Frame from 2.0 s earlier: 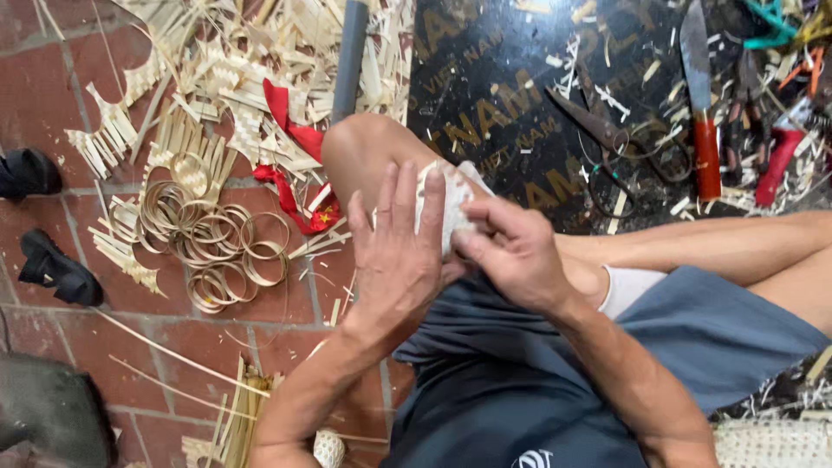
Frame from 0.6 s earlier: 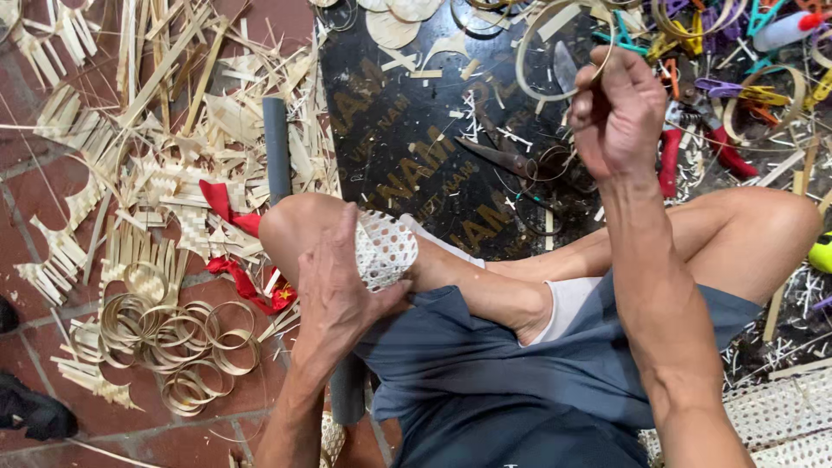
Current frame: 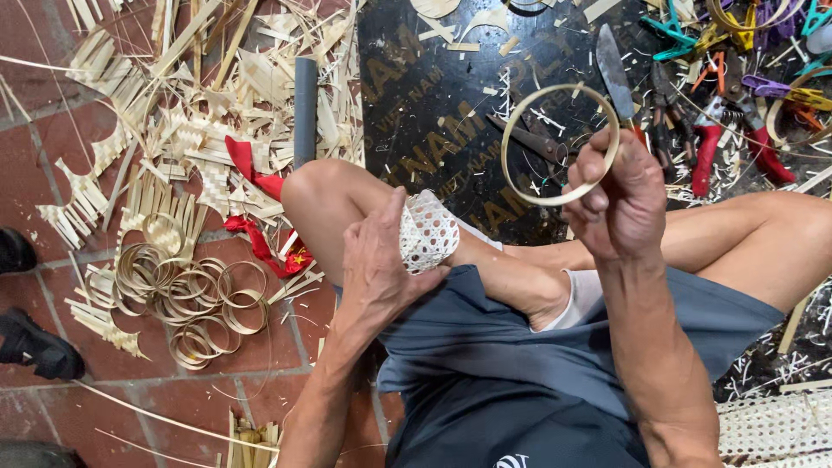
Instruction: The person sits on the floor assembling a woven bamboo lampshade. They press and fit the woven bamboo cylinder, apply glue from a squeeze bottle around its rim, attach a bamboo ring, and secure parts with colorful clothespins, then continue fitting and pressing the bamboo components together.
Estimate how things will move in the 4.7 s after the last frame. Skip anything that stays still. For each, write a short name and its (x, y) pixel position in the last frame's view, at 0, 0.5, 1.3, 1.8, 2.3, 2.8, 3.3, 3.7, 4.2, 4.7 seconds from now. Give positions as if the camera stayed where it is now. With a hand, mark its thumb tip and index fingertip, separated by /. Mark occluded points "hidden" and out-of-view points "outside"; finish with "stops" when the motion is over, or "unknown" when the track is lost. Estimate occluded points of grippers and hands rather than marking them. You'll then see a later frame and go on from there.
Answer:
woven bamboo cylinder: (426, 233) (454, 230) (465, 238) (468, 238) (471, 244) (464, 232) (468, 220) (477, 146) (480, 154) (480, 154)
bamboo ring: (559, 144) (498, 206) (480, 228) (469, 237) (462, 241) (467, 224) (480, 199) hidden hidden hidden
left hand: (442, 270)/(398, 187) (465, 265)/(428, 187) (471, 274)/(446, 199) (468, 279)/(446, 200) (471, 276)/(447, 210) (474, 278)/(433, 201) (463, 267)/(435, 204) (481, 184)/(469, 100) (235, 215)/(224, 208) (222, 275)/(218, 271)
right hand: (631, 149)/(600, 149) (547, 192)/(521, 184) (486, 255)/(485, 237) (479, 265)/(483, 242) (465, 283)/(470, 202) (467, 260)/(474, 166) (488, 217)/(473, 167) (526, 149)/(531, 119) (496, 144)/(502, 116) (538, 108)/(539, 110)

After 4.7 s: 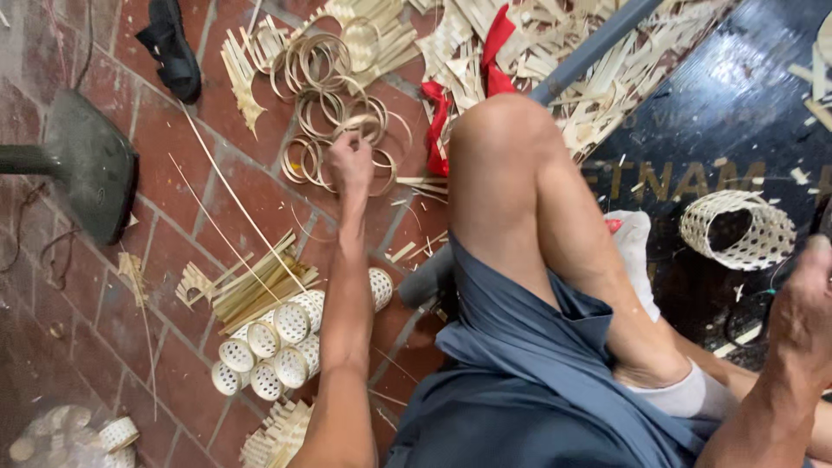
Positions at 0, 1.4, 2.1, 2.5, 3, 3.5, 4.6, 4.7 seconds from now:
bamboo ring: (358, 131) (708, 434) (683, 390) (741, 365) (703, 332) (696, 326) (723, 272) (719, 269)
left hand: (364, 135)/(362, 128) (712, 414)/(789, 425) (688, 365)/(751, 360) (718, 333)/(729, 318) (643, 298)/(658, 313) (656, 291)/(672, 268) (713, 244)/(713, 239) (711, 242)/(710, 239)
right hand: (805, 249)/(798, 249) outside/(693, 456) (730, 414)/(681, 411) (792, 413)/(741, 409) (774, 380)/(723, 375) (750, 330)/(760, 323) (778, 259)/(786, 260) (774, 259)/(776, 257)

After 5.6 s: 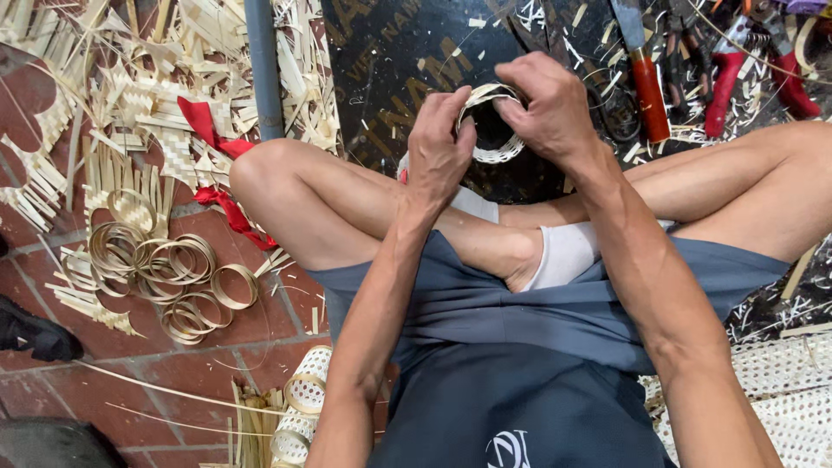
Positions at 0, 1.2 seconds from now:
right hand: (500, 101)/(502, 70) (507, 112)/(519, 85)

